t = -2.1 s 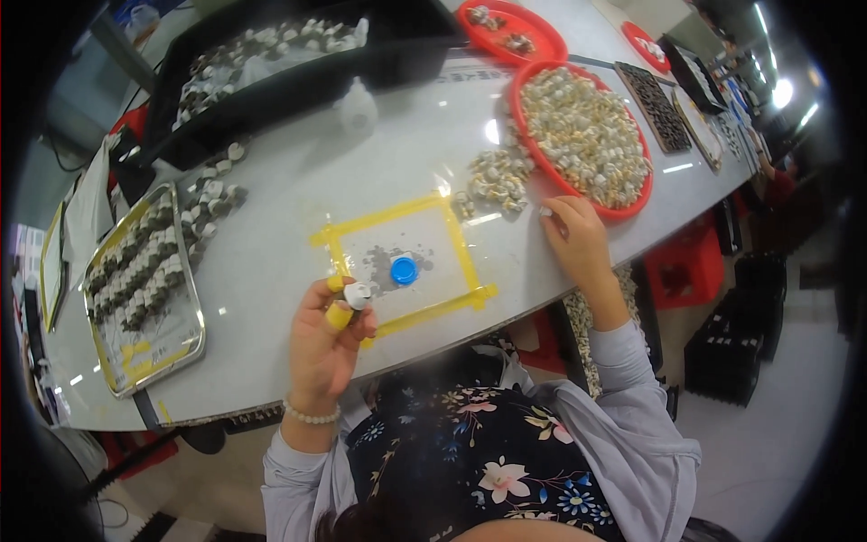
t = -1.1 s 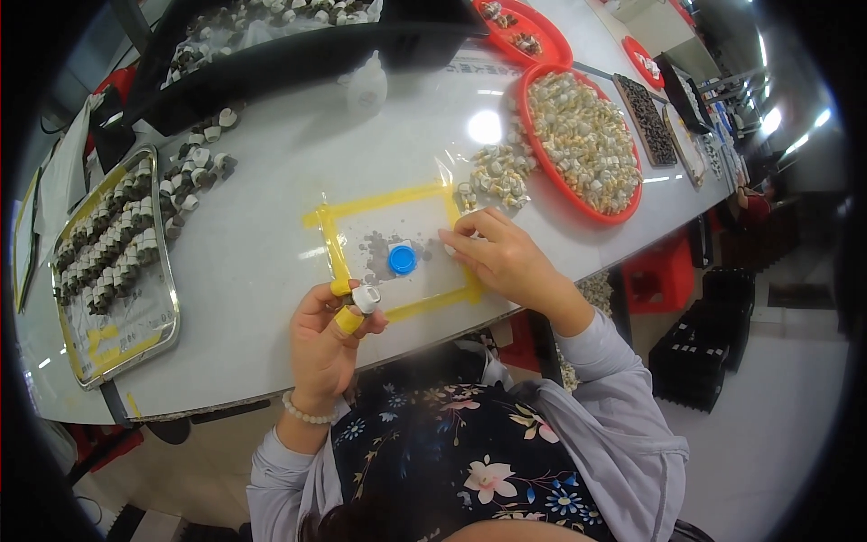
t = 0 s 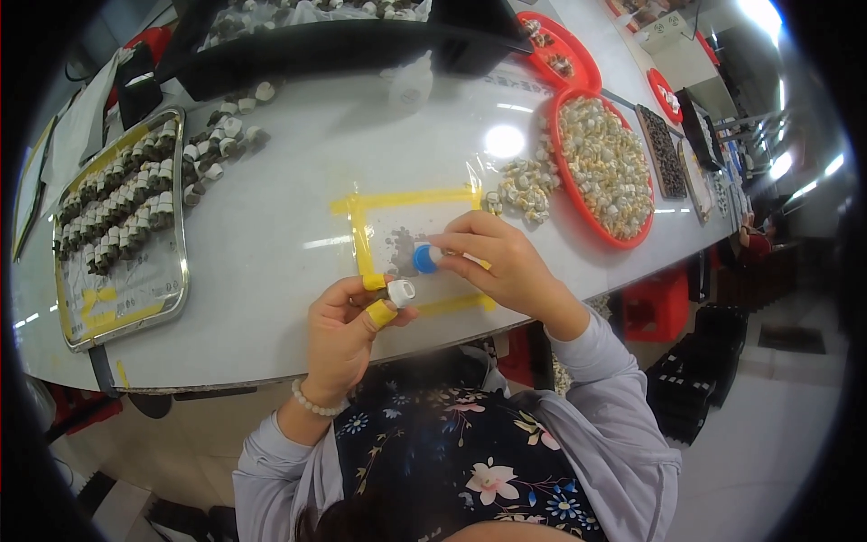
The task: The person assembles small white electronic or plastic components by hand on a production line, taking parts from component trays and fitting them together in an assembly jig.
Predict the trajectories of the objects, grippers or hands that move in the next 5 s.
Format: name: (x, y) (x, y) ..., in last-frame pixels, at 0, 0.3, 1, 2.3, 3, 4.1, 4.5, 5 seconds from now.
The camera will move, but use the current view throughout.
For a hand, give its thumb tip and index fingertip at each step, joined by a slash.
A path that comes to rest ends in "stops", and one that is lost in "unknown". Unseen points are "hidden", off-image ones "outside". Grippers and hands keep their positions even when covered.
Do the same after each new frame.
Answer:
small white plastic insert: (436, 253) (438, 260) (416, 288) hidden hidden hidden hidden hidden
white and dark brown plastic body: hidden hidden hidden hidden (292, 254) (400, 289) (405, 292) (399, 303)
small white plastic insert: hidden hidden hidden (476, 238) (429, 255) (433, 264) (423, 285) (415, 299)
left hand: (387, 305)/(386, 278) (394, 306)/(393, 280) (393, 307)/(394, 289) (181, 217)/(172, 185) (285, 267)/(289, 242) (390, 295)/(393, 274) (394, 295)/(398, 280) (379, 306)/(379, 290)
right hand: (446, 267)/(433, 244) (448, 270)/(436, 244) (427, 298)/(413, 273) (490, 247)/(486, 229) (445, 262)/(433, 247) (446, 275)/(433, 249) (438, 296)/(422, 271) (474, 274)/(466, 251)

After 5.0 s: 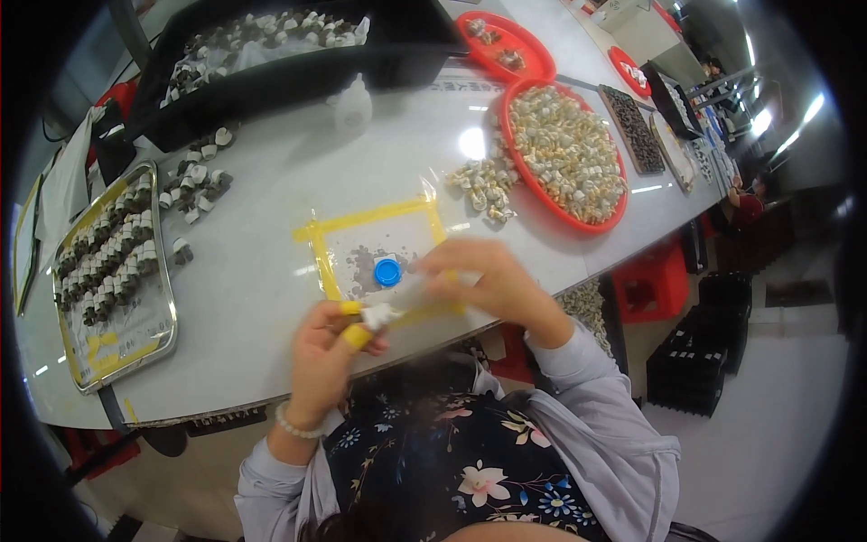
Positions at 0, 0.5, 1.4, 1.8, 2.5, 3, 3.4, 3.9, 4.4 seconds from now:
white and dark brown plastic body: (371, 318) (64, 323) hidden hidden hidden hidden hidden hidden hidden
small white plastic insert: (386, 313) (62, 309) hidden hidden hidden hidden hidden hidden hidden
white and dark brown plastic body: (182, 251) (182, 251) (231, 262) (328, 309) (370, 302) (374, 306) (384, 313) (71, 342) (73, 319)
small white plastic insert: hidden hidden (440, 254) (401, 271) (404, 264) (389, 296) (395, 307) (72, 326) hidden
left hand: (352, 323)/(352, 308) (74, 324)/(66, 323) (231, 276)/(231, 260) (318, 316)/(314, 293) (358, 310)/(362, 288) (368, 314)/(371, 291) (378, 323)/(378, 303) (80, 341)/(66, 334) (79, 319)/(67, 313)
right hand: (442, 282)/(431, 261) (477, 243)/(468, 215) (454, 261)/(446, 243) (418, 277)/(402, 261) (417, 274)/(399, 251) (406, 307)/(383, 282) (414, 318)/(392, 296) (486, 224)/(483, 205) (474, 235)/(468, 220)

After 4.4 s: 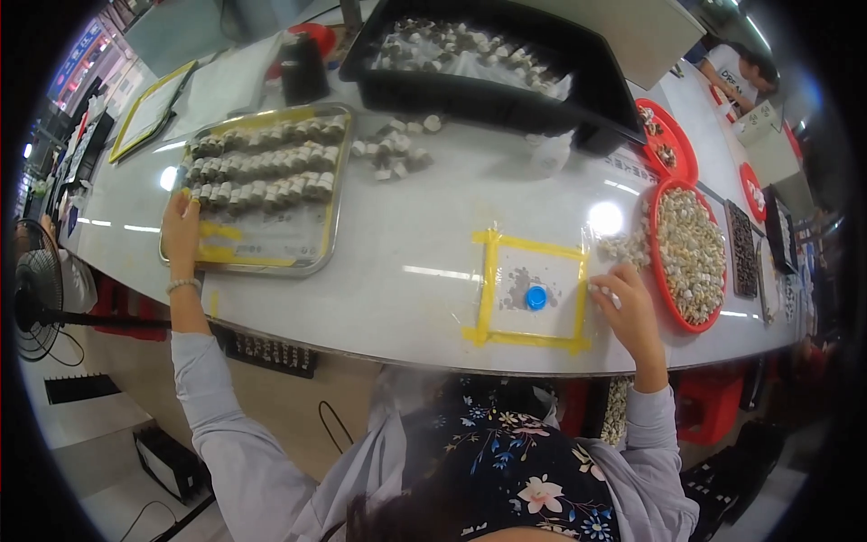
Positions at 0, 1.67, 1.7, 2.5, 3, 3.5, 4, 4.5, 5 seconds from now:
white and dark brown plastic body: hidden (510, 317) (511, 318) (514, 324) (385, 268) (174, 202) hidden hidden hidden
small white plastic insert: (593, 287) (546, 297) (547, 298) (530, 322) (402, 267) hidden hidden hidden hidden
white and dark brown plastic body: hidden hidden hidden hidden hidden hidden hidden (427, 221) (463, 282)
small white plastic insert: hidden hidden hidden hidden hidden (572, 310) (569, 297) (551, 303) (537, 298)
left hand: (196, 201)/(185, 189) (502, 318)/(505, 305) (502, 320)/(507, 306) (508, 329)/(510, 315) (387, 276)/(383, 252) (178, 200)/(171, 192) (286, 180)/(283, 151) (413, 234)/(430, 214) (457, 288)/(461, 269)
right hand: (601, 295)/(601, 281) (549, 311)/(547, 289) (550, 312)/(548, 288) (536, 335)/(530, 311) (614, 260)/(615, 244) (586, 313)/(586, 296) (581, 308)/(575, 285) (560, 312)/(558, 297) (549, 309)/(543, 297)

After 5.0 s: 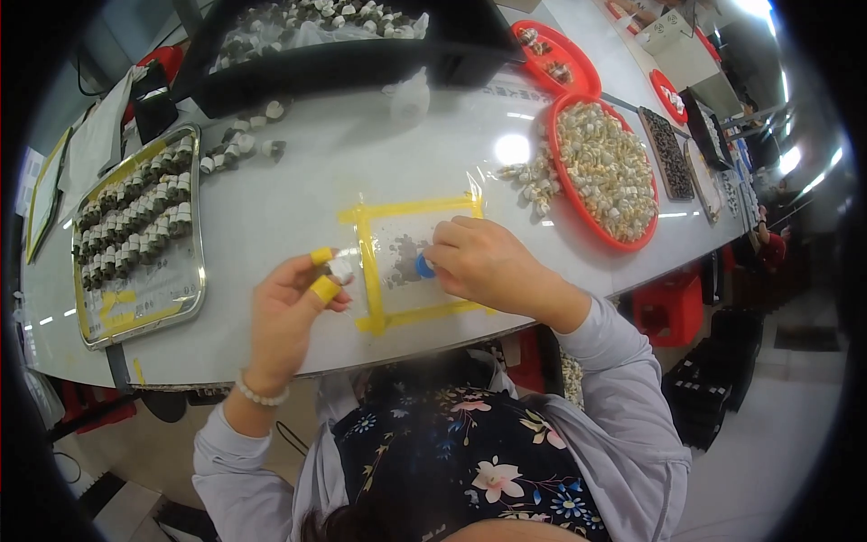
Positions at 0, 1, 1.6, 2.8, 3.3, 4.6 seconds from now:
white and dark brown plastic body: (337, 272) (408, 301) (369, 306) (84, 250) hidden hidden
small white plastic insert: (429, 263) (427, 290) (386, 299) hidden hidden hidden
small white plastic insert: hidden hidden (529, 247) (486, 241) (482, 246) (459, 257)
bunch of white and dark brown plastic bodies: (245, 140) (245, 140) (245, 140) (245, 140) (253, 138) (257, 176)
left hand: (331, 282)/(332, 258) (403, 311)/(403, 287) (353, 319)/(347, 294) (98, 248)/(83, 242) (239, 184)/(246, 147) (332, 162)/(338, 145)
right hand: (448, 270)/(435, 260) (443, 302)/(427, 279) (507, 246)/(497, 232) (497, 249)/(488, 230) (494, 256)/(485, 232) (472, 266)/(464, 245)

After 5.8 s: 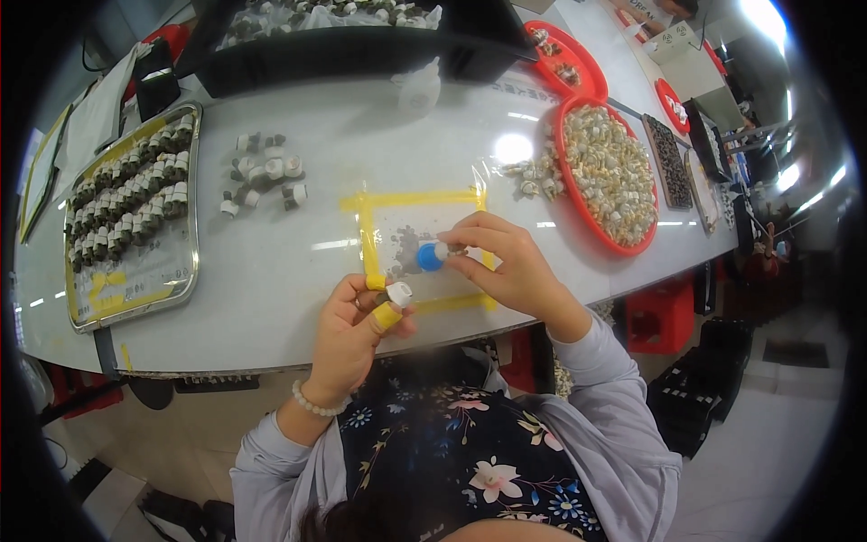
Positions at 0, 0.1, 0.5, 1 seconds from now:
small white plastic insert: (442, 251) (442, 253) (430, 277) (416, 289)
right hand: (454, 264)/(443, 240) (455, 266)/(444, 241) (444, 288)/(430, 260) (431, 301)/(417, 276)

